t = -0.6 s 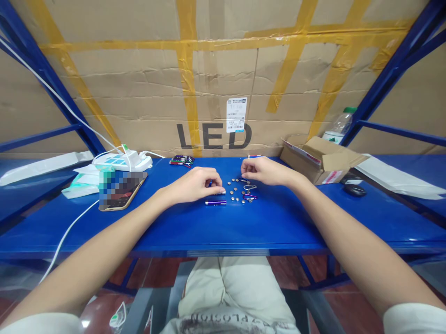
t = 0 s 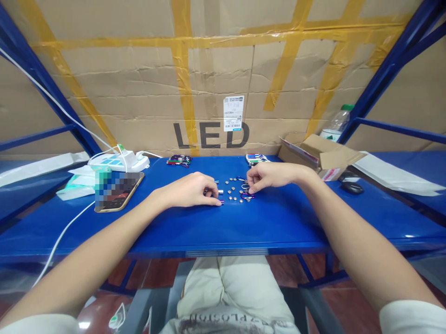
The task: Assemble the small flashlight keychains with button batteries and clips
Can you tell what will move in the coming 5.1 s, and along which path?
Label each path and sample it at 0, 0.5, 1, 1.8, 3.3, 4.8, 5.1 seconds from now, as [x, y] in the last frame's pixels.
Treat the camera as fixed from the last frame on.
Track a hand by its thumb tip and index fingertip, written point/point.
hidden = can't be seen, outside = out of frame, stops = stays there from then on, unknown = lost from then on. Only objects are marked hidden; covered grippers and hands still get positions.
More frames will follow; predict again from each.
purple flashlight body: [217, 201] [218, 201] [215, 201] [214, 182] [213, 173] stops
left hand: [223, 204]/[217, 202] [222, 207]/[217, 203] [222, 201]/[216, 198] [221, 188]/[219, 184] [219, 178]/[217, 175] stops
right hand: [249, 194]/[255, 190] [250, 198]/[259, 193] [238, 196]/[241, 193] [233, 201]/[233, 201] [235, 195]/[235, 198] [243, 199]/[242, 200] [241, 200]/[241, 200]

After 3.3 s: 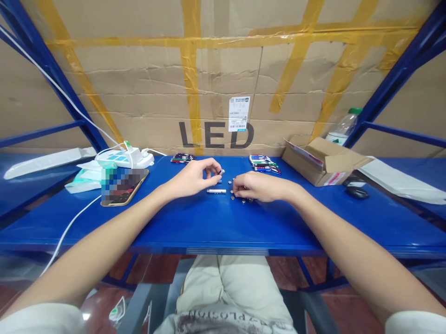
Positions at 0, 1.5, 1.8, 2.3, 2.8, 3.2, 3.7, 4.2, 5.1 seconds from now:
purple flashlight body: [217, 173] [217, 174] [217, 174] [217, 174] [218, 177] [220, 179] [227, 185] [228, 194] [231, 195]
silver button battery: hidden hidden hidden hidden hidden hidden [233, 180] [234, 184] [234, 189]
left hand: [222, 177]/[221, 175] [223, 179]/[221, 176] [223, 179]/[221, 176] [223, 179]/[221, 176] [223, 183]/[222, 179] [225, 186]/[224, 182] [235, 191]/[230, 184] [236, 197]/[231, 190] [237, 200]/[231, 194]
right hand: [237, 195]/[238, 198] [245, 199]/[244, 200] [244, 200]/[244, 200] [246, 203]/[244, 205] [244, 201]/[243, 199] [245, 203]/[243, 203] [240, 183]/[239, 179] [242, 188]/[239, 185] [243, 193]/[239, 189]

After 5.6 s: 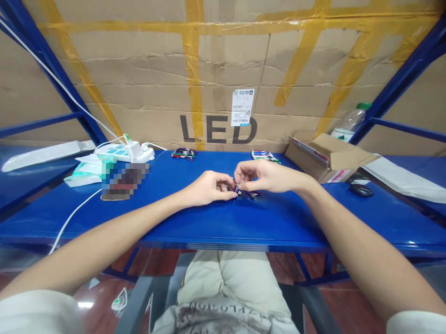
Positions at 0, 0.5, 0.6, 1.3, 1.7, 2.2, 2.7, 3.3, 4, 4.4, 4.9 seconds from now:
silver button battery: [235, 194] [235, 194] [235, 194] [235, 194] [235, 194] [235, 194] [235, 194] [235, 192] [233, 183] stops
left hand: [239, 197]/[234, 193] [238, 197]/[236, 191] [237, 196]/[237, 191] [231, 193]/[231, 189] stops
right hand: [243, 189]/[240, 185] [243, 188]/[242, 181] [245, 185]/[245, 179] [242, 195]/[243, 194] [243, 190]/[242, 190] [238, 186]/[237, 183] [241, 182]/[241, 180] [238, 196]/[239, 195] [239, 185]/[237, 183] [236, 187]/[236, 184] [239, 186]/[235, 187]

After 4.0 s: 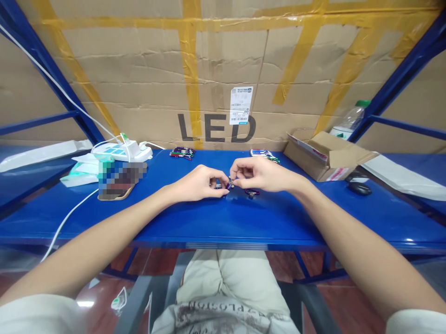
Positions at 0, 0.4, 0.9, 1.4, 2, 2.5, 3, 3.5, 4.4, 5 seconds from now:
purple flashlight body: [227, 186] [227, 187] [227, 187] [227, 183] [227, 184] [229, 184] [229, 179] [228, 177] [224, 176] [223, 170]
small flashlight end cap: hidden hidden hidden [245, 187] [245, 188] [236, 176] [235, 175] [235, 174] [231, 176] [229, 170]
left hand: [229, 192]/[227, 189] [229, 193]/[227, 190] [230, 193]/[228, 189] [228, 189]/[231, 185] [229, 191]/[232, 186] [230, 189]/[230, 186] [231, 184]/[231, 180] [230, 180]/[228, 180] [226, 178]/[221, 177] [224, 171]/[218, 171]
right hand: [238, 184]/[235, 181] [234, 185]/[234, 183] [237, 185]/[233, 185] [247, 186]/[249, 187] [255, 197]/[255, 196] [238, 176]/[241, 176] [239, 177]/[240, 175] [237, 174]/[241, 176] [229, 178]/[237, 179] [227, 171]/[236, 173]

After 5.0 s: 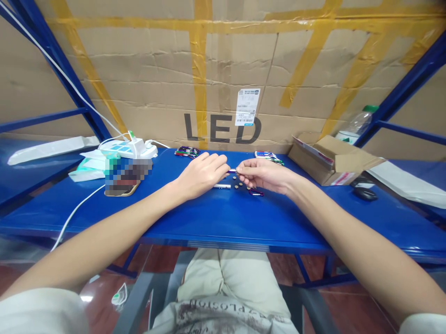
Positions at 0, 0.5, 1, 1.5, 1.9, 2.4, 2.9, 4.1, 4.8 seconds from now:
purple carabiner clip: [256, 193] [256, 193] [256, 193] [256, 193] [256, 193] [256, 193] [256, 192] [247, 166] [240, 166]
right hand: [233, 171]/[241, 174] [233, 168]/[238, 170] [236, 173]/[234, 176] [234, 176]/[240, 178] [235, 168]/[239, 168] [232, 171]/[241, 175] [257, 192]/[260, 191] [247, 169]/[249, 167] [240, 171]/[233, 168]

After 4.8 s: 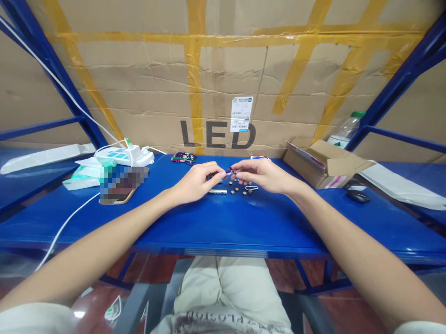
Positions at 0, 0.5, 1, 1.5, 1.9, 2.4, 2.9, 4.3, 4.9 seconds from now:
purple flashlight body: [225, 173] [226, 174] [225, 175] [226, 176] [227, 177] [227, 177] [225, 174] [227, 193] [226, 206]
purple carabiner clip: [235, 172] [235, 173] [234, 174] [237, 174] [236, 172] [236, 170] [235, 169] [239, 191] [239, 207]
small flashlight end cap: [230, 172] [231, 172] [230, 174] [231, 175] [231, 176] [232, 176] [230, 173] [232, 193] [231, 206]
left hand: [227, 173]/[225, 180] [228, 174]/[226, 181] [226, 175]/[226, 181] [226, 175]/[226, 182] [227, 174]/[225, 183] [227, 174]/[224, 184] [229, 172]/[227, 181] [230, 195]/[228, 193] [228, 210]/[224, 207]
right hand: [235, 177]/[228, 174] [234, 175]/[235, 177] [236, 179]/[231, 172] [238, 181]/[234, 175] [236, 176]/[233, 172] [235, 175]/[232, 171] [235, 172]/[232, 168] [242, 194]/[243, 194] [243, 214]/[247, 209]

